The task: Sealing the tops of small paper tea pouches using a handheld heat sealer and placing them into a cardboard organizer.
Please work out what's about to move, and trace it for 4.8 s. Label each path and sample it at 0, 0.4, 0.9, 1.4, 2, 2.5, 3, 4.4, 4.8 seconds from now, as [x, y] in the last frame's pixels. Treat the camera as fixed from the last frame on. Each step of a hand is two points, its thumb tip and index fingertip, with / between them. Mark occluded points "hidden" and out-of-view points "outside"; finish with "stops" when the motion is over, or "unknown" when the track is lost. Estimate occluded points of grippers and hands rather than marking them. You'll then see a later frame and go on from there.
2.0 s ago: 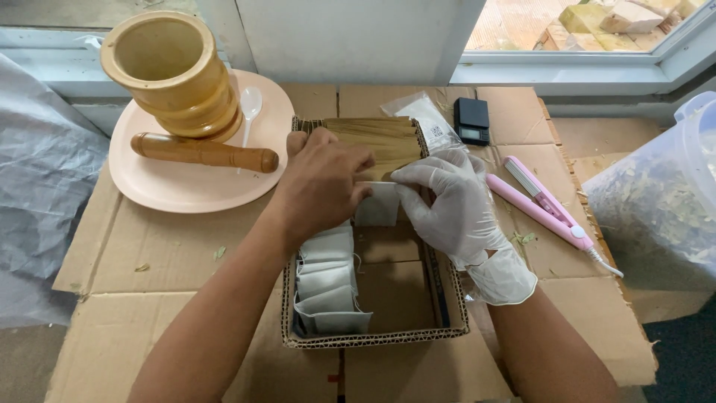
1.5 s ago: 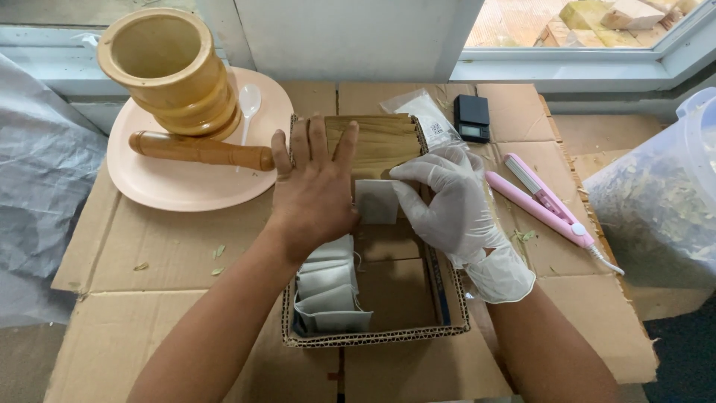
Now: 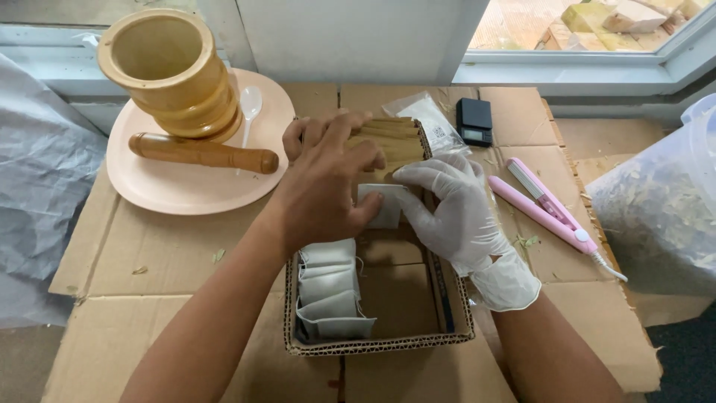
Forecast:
pink handheld heat sealer: [544, 206] [544, 206] [544, 206] [544, 206] [544, 206] [544, 206] [546, 201] [453, 156] [411, 175]
left hand: [374, 197]/[377, 169] [384, 211]/[379, 177] [384, 215]/[378, 181] [394, 214]/[389, 182] [393, 205]/[391, 185] [507, 216]/[505, 181] [543, 224]/[543, 170] [372, 198]/[375, 168] [364, 194]/[359, 180]
right hand: [398, 194]/[395, 179] [392, 199]/[390, 181] [392, 196]/[391, 182] [419, 183]/[414, 166] [426, 192]/[423, 185] [517, 201]/[516, 175] [544, 209]/[561, 185] [443, 176]/[465, 126] [411, 191]/[415, 152]

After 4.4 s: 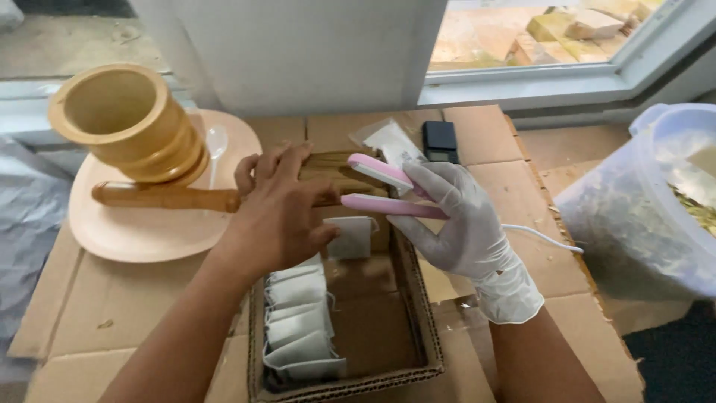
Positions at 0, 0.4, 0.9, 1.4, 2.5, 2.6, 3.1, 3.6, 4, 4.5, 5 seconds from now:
pink handheld heat sealer: [405, 193] [368, 212] [368, 213] [379, 213] [359, 207] stops
left hand: [335, 235]/[337, 204] [328, 231]/[323, 216] [313, 217]/[317, 220] [325, 229]/[314, 213] [316, 218]/[316, 222] [321, 218]/[317, 222] [329, 226]/[320, 218] [313, 222]/[316, 227] [320, 225]/[314, 228] stops
right hand: [400, 212]/[411, 165] [371, 226]/[370, 189] [372, 225]/[372, 193] [381, 223]/[383, 198] [368, 219]/[359, 187] [369, 220]/[360, 188] [369, 218]/[362, 191] [365, 222]/[359, 190] stops

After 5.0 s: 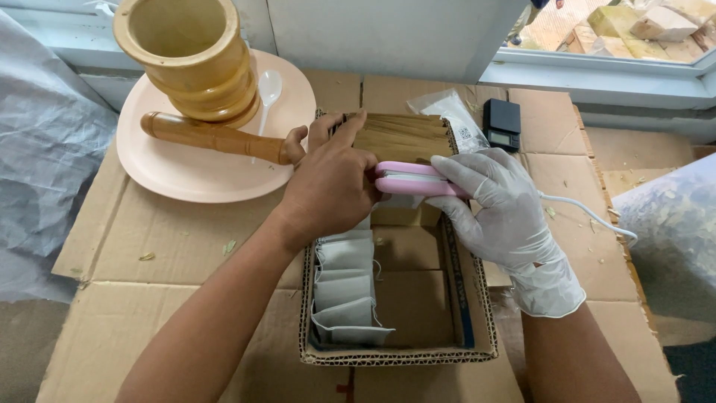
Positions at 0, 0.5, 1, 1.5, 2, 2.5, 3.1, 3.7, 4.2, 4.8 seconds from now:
white tea pouch: [398, 200] [404, 201] [409, 200] [407, 193] [412, 197] [415, 198] [414, 201] [410, 201] [410, 201] [407, 196]
left hand: [381, 189]/[373, 192] [395, 207]/[392, 179] [403, 198]/[389, 180] [399, 188]/[390, 163] [401, 194]/[392, 175] [405, 193]/[395, 173] [405, 197]/[394, 174] [400, 196]/[390, 170] [402, 196]/[392, 171] [401, 190]/[387, 166]
right hand: [432, 193]/[436, 158] [434, 191]/[436, 163] [430, 199]/[454, 155] [434, 189]/[458, 157] [432, 193]/[460, 165] [435, 192]/[462, 165] [434, 196]/[459, 167] [432, 197]/[456, 163] [433, 195]/[458, 162] [429, 193]/[450, 162]

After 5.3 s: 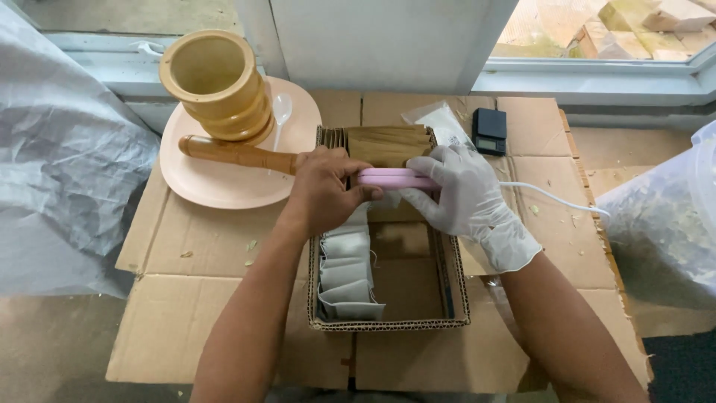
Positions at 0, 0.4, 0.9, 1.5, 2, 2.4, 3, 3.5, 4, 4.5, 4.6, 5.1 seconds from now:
white tea pouch: [388, 199] [387, 200] [385, 203] [385, 202] [385, 202] [384, 202] [384, 202] [384, 202] [385, 202] [386, 202] [386, 202] [392, 221]
left hand: [385, 191]/[377, 175] [384, 191]/[376, 175] [383, 191]/[375, 179] [383, 191]/[375, 177] [385, 192]/[374, 175] [384, 191]/[375, 175] [384, 191]/[375, 175] [384, 190]/[375, 174] [384, 191]/[375, 176] [385, 195]/[374, 171] [385, 197]/[374, 162] [389, 197]/[374, 151]

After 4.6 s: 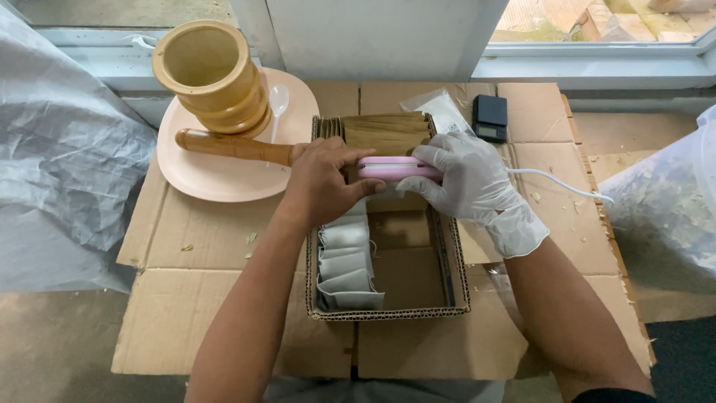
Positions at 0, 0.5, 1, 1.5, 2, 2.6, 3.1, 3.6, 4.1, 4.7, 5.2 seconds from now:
pink handheld heat sealer: [409, 168] [413, 164] [431, 153] [506, 158] [551, 170] [545, 178] [544, 175] [546, 191] stops
white tea pouch: [386, 193] [390, 212] stops
brown paper envelope: [478, 243] [478, 243] [478, 243] [478, 243] [478, 243] [478, 243] [479, 211] [489, 213] [520, 177] [458, 158] [343, 180]
left hand: [384, 187]/[372, 152] [388, 187]/[372, 141] [397, 179]/[384, 111] [487, 181]/[490, 123] [492, 205]/[484, 164] [482, 200]/[480, 162] [483, 180]/[484, 163] [501, 170]/[496, 175] [517, 142]/[511, 147] [447, 146]/[444, 68] [365, 206]/[402, 156]
right hand: [401, 182]/[415, 163] [408, 181]/[420, 154] [421, 179]/[434, 122] [503, 192]/[527, 140] [542, 186]/[560, 171] [538, 192]/[556, 183] [537, 192]/[556, 183] [536, 202]/[560, 193] [581, 150]/[578, 149] [492, 168]/[493, 175] [382, 168]/[387, 180]

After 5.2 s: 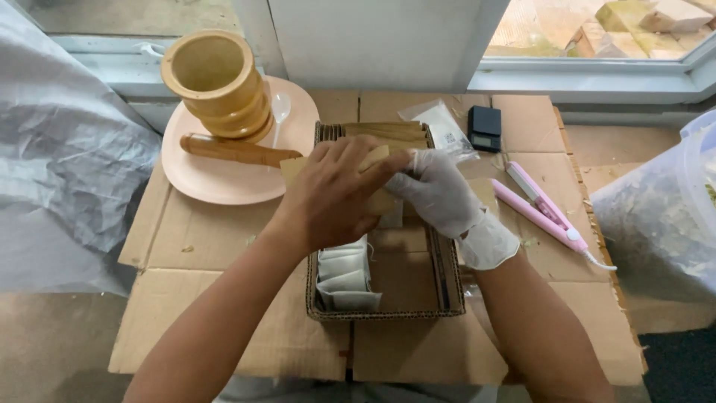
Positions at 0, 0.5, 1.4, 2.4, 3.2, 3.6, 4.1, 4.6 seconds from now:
white tea pouch: [389, 217] [389, 217] [389, 217] [389, 217] [389, 217] [393, 210] [392, 214] [399, 186]
brown paper envelope: [345, 182] [335, 172] [358, 170] [354, 177] stops
left hand: [364, 208]/[401, 160] [369, 208]/[382, 143] [401, 200]/[402, 157] [385, 196]/[388, 168] [383, 200]/[384, 163] stops
right hand: [382, 172]/[386, 184] [364, 181]/[362, 144] [398, 174]/[403, 136] [400, 163]/[399, 139] [404, 184]/[406, 182] [399, 185]/[405, 169] [401, 190]/[390, 131] [403, 175]/[405, 160]

